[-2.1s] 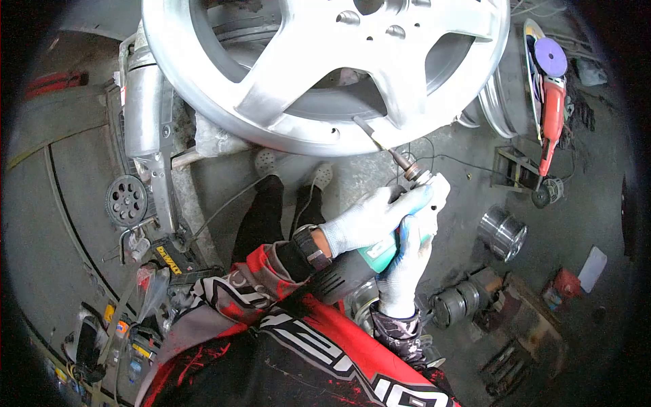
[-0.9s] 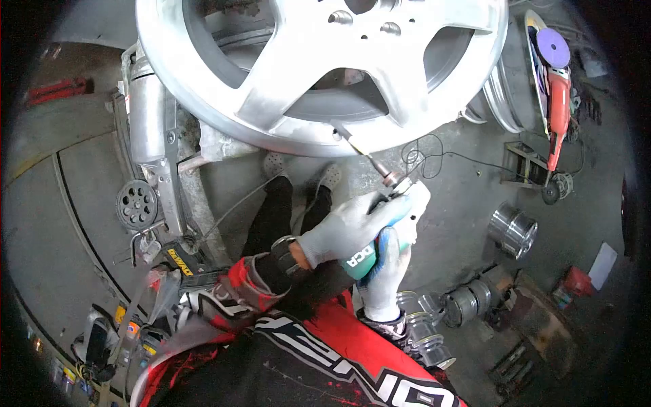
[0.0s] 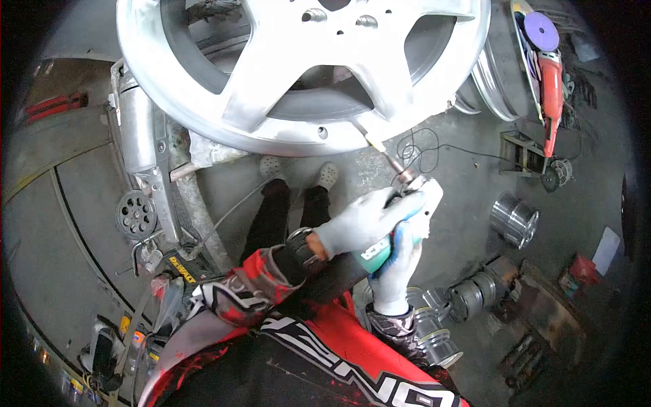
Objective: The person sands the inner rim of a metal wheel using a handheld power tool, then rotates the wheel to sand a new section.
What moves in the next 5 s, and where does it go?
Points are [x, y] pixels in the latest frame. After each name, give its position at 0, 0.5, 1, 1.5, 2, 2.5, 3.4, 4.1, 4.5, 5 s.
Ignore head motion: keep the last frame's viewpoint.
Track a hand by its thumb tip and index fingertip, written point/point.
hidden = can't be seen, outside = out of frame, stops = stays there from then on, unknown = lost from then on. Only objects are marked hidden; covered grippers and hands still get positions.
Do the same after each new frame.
green DCA angle grinder with sanding bit: [387, 242] [382, 246] [375, 248] [361, 248] [363, 248] [362, 247] [365, 247] [381, 238] [369, 242] [374, 237]
left hand: [407, 213]/[415, 195] [401, 214]/[407, 201] [397, 209]/[397, 204] [385, 216]/[392, 201] [385, 211]/[392, 197] [385, 220]/[392, 198] [381, 225]/[396, 197] [411, 197]/[416, 203] [386, 214]/[400, 192] [392, 208]/[403, 189]
right hand: [405, 223]/[402, 205] [390, 229]/[402, 210] [394, 230]/[396, 210] [379, 231]/[384, 211] [380, 229]/[386, 209] [371, 229]/[391, 207] [370, 229]/[391, 209] [395, 220]/[410, 203] [373, 227]/[393, 206] [378, 222]/[398, 202]

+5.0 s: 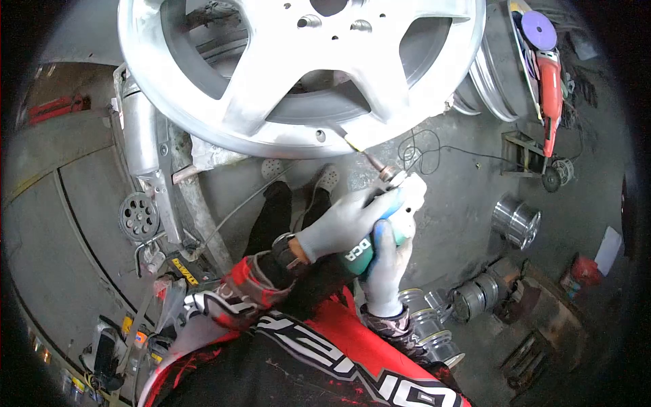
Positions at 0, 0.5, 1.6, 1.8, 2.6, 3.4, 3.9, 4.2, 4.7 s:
green DCA angle grinder with sanding bit: [371, 238] [373, 238] [391, 224] [387, 225] [388, 220] [374, 225] [376, 224] [354, 235] [381, 225]
left hand: [388, 209]/[400, 190] [394, 199]/[403, 192] [415, 181]/[414, 182] [408, 185]/[411, 185] [394, 208]/[408, 184] [370, 213]/[385, 190] [388, 209]/[401, 192] [352, 214]/[361, 194] [398, 201]/[403, 194]
right hand: [375, 223]/[395, 203] [380, 223]/[401, 204] [400, 206]/[421, 188] [393, 207]/[419, 188] [377, 213]/[412, 191] [362, 220]/[398, 197] [369, 218]/[410, 201] [345, 229]/[379, 203] [380, 216]/[412, 201]

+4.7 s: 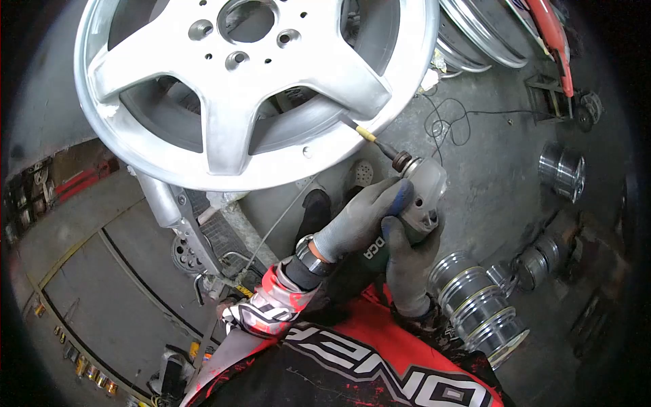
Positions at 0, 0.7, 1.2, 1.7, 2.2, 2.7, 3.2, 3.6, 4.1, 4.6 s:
green DCA angle grinder with sanding bit: [388, 229] [383, 232] [364, 244] [369, 242] [382, 231] [398, 218] [356, 247] [392, 231] [379, 240] [377, 246]
left hand: [400, 200]/[408, 189] [393, 214]/[403, 193] [366, 217]/[377, 206] [374, 226]/[384, 202] [387, 200]/[396, 174] [399, 187]/[411, 164] [347, 202]/[366, 199] [396, 214]/[411, 185] [384, 221]/[401, 199] [393, 214]/[396, 203]
right hand: [380, 222]/[421, 193] [377, 225]/[408, 198] [351, 240]/[389, 201] [360, 236]/[396, 199] [378, 221]/[415, 188] [394, 208]/[427, 174] [340, 242]/[381, 203] [387, 222]/[423, 193] [377, 232]/[408, 202] [384, 234]/[392, 212]

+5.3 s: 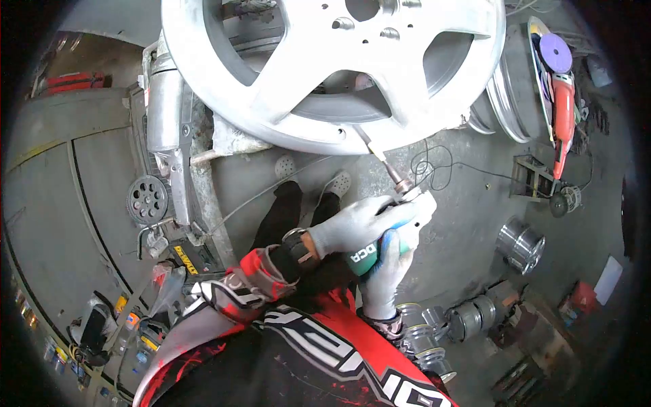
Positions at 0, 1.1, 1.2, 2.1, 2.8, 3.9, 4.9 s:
green DCA angle grinder with sanding bit: [376, 244] [399, 241] [393, 245] [383, 244] [384, 241] [373, 244] [386, 241]
left hand: [403, 217]/[411, 205] [433, 204]/[424, 206] [420, 202]/[413, 206] [401, 227]/[415, 208] [413, 207]/[409, 212] [380, 227]/[398, 207] [401, 221]/[413, 210]
right hand: [386, 231]/[404, 215] [419, 221]/[424, 205] [413, 223]/[417, 208] [400, 233]/[399, 216] [387, 232]/[404, 216] [380, 231]/[396, 212] [389, 232]/[413, 220]

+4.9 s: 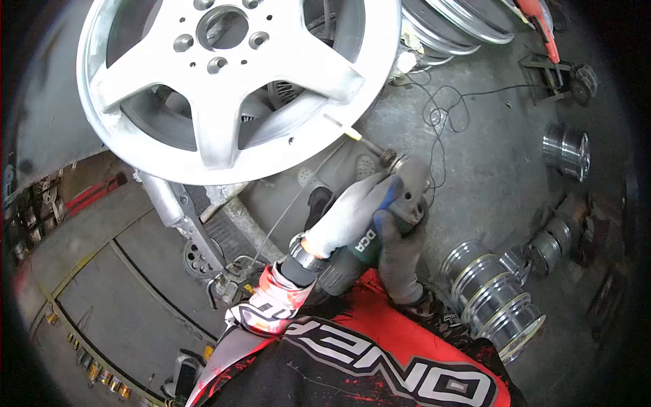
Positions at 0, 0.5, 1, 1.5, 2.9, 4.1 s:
green DCA angle grinder with sanding bit: [377, 224] [374, 226] [368, 231] [365, 232] [365, 230] [353, 236]
left hand: [382, 198]/[393, 180] [378, 204]/[388, 180] [373, 211]/[383, 189] [371, 208]/[380, 188] [365, 210]/[378, 181] [358, 214]/[367, 187]
right hand: [374, 214]/[407, 187] [372, 215]/[404, 187] [369, 220]/[398, 191] [359, 223]/[383, 192] [365, 219]/[387, 188] [351, 225]/[379, 193]

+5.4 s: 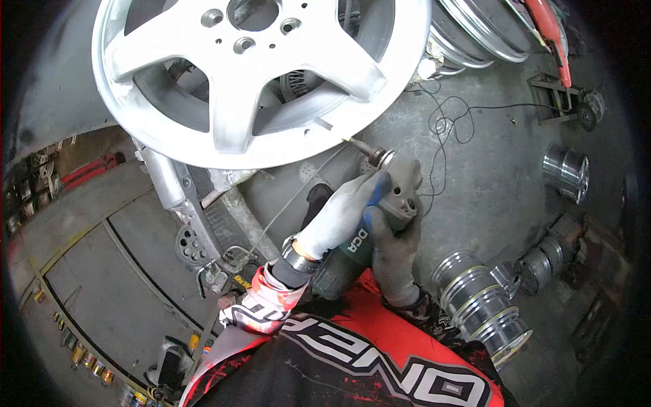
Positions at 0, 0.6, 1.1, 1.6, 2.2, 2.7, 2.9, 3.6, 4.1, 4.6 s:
green DCA angle grinder with sanding bit: [370, 223] [369, 225] [365, 229] [369, 222] [369, 217] [380, 214] [367, 225] [389, 217] [375, 224] [387, 215]
left hand: [373, 193]/[380, 173] [372, 202]/[384, 176] [370, 202]/[381, 175] [371, 198]/[384, 174] [374, 188]/[388, 170] [383, 192]/[391, 166] [374, 194]/[383, 185] [395, 195]/[407, 170] [380, 205]/[391, 182] [395, 190]/[403, 167]
right hand: [366, 211]/[403, 181] [361, 215]/[396, 186] [361, 216]/[390, 189] [366, 214]/[400, 186] [362, 208]/[403, 178] [376, 203]/[410, 181] [361, 215]/[389, 184] [385, 206]/[416, 180] [371, 215]/[406, 187] [384, 205]/[415, 180]

